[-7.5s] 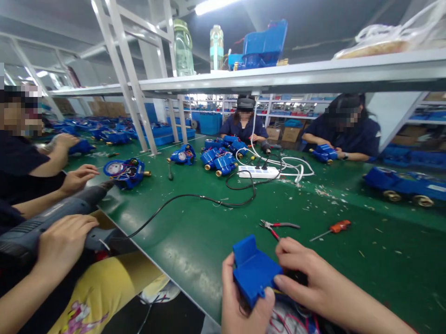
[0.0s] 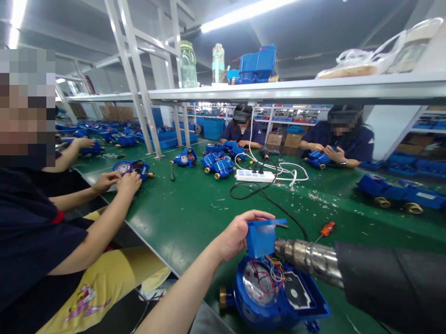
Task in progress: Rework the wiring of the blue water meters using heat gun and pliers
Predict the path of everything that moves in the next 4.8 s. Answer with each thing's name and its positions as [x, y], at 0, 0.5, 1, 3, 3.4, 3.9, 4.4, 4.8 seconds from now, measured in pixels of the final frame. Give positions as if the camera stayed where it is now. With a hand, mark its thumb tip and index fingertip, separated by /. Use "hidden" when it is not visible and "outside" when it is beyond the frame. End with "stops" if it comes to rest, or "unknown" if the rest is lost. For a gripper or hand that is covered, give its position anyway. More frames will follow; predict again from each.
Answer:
blue display module with circuit board: [262, 238] [249, 245] [246, 244] [248, 264] [254, 276] [257, 275] stops
red-handled cutting pliers: hidden [263, 225] hidden [300, 290] [300, 294] stops
left hand: [242, 222]/[273, 221] [232, 232]/[254, 221] [234, 247]/[249, 225] [248, 269]/[240, 229] [259, 333]/[245, 248] outside/[248, 246] [272, 318]/[254, 246] outside/[251, 247]

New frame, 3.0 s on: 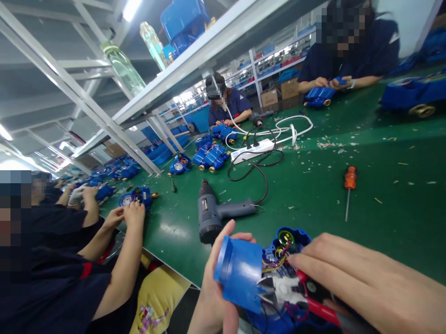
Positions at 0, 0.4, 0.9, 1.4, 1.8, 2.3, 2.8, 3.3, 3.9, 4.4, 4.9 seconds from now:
blue display module with circuit board: [240, 273] [247, 288] [249, 287] [248, 287] [247, 287] [243, 290] [249, 292] [248, 290] [246, 291] [251, 298] [255, 303]
red-handled cutting pliers: [303, 297] [305, 299] [307, 301] [307, 303] [308, 301] [313, 294] [317, 308] [314, 307] [310, 308] [319, 311] [318, 318]
left hand: [233, 287]/[230, 229] outside/[237, 251] outside/[237, 250] outside/[239, 251] outside/[237, 253] outside/[232, 253] outside/[237, 256] outside/[236, 255] outside/[234, 254] outside/[232, 248] outside/[244, 262]
right hand: [335, 297]/[289, 267] [338, 294]/[284, 265] [344, 298]/[287, 269] [346, 300]/[294, 275] [346, 297]/[299, 279] [349, 285]/[298, 263] [361, 307]/[299, 271] [362, 313]/[298, 273] [358, 309]/[305, 281] [371, 314]/[305, 275] [387, 331]/[298, 280]

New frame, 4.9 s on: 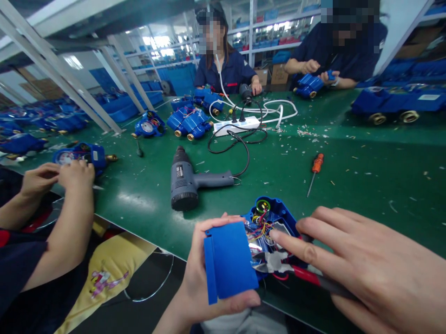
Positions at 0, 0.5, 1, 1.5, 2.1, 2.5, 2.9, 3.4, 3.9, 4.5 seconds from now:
blue display module with circuit board: [231, 260] [227, 260] [227, 259] [227, 259] [228, 258] [228, 258] [229, 258] [221, 250] [230, 248] [231, 246]
red-handled cutting pliers: [291, 267] [287, 267] [287, 267] [302, 283] [286, 263] [302, 270] [290, 275] [317, 197] [286, 262] [281, 265]
left hand: [258, 311]/[224, 225] [254, 311]/[222, 224] [254, 309]/[223, 225] [255, 309]/[222, 224] [255, 312]/[220, 224] [256, 313]/[222, 223] [257, 310]/[220, 223] [244, 315]/[217, 217] [240, 332]/[232, 210] [234, 322]/[229, 212]
right hand: [335, 271]/[275, 238] [321, 268]/[276, 245] [316, 267]/[278, 246] [341, 283]/[280, 254] [310, 258]/[276, 243] [331, 266]/[283, 243] [318, 267]/[272, 246] [324, 211]/[303, 188] [312, 248]/[267, 239] [291, 248]/[268, 246]

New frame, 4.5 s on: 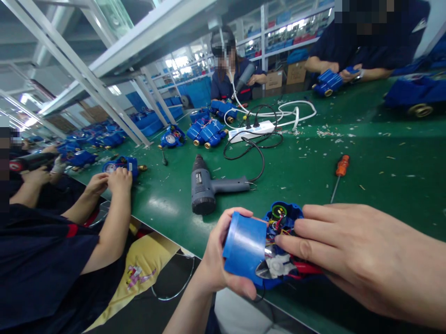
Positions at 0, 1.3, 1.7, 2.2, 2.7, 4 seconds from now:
blue display module with circuit board: [245, 248] [250, 184] [275, 185] [270, 186] [260, 200] [261, 212]
red-handled cutting pliers: [293, 267] [365, 203] stops
left hand: [249, 316]/[243, 216] [227, 186]/[262, 190] [266, 201]/[251, 183] [264, 197]/[251, 179] [276, 221]/[232, 180] [283, 254]/[229, 182]
right hand: [305, 252]/[282, 250] [255, 199]/[254, 200] [287, 191]/[276, 180] [308, 176]/[281, 172] [279, 215]/[270, 175] [289, 195]/[292, 205]

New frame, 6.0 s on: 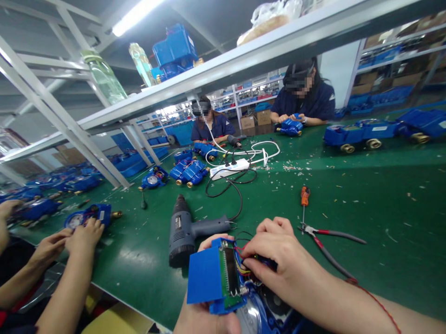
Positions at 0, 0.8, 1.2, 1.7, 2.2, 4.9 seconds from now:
blue display module with circuit board: hidden [214, 279] [212, 270] [218, 247] [249, 221] outside
right hand: [247, 259]/[245, 267] [264, 237]/[263, 251] [265, 231]/[262, 236] [263, 238]/[252, 231] [265, 223]/[256, 197] unknown

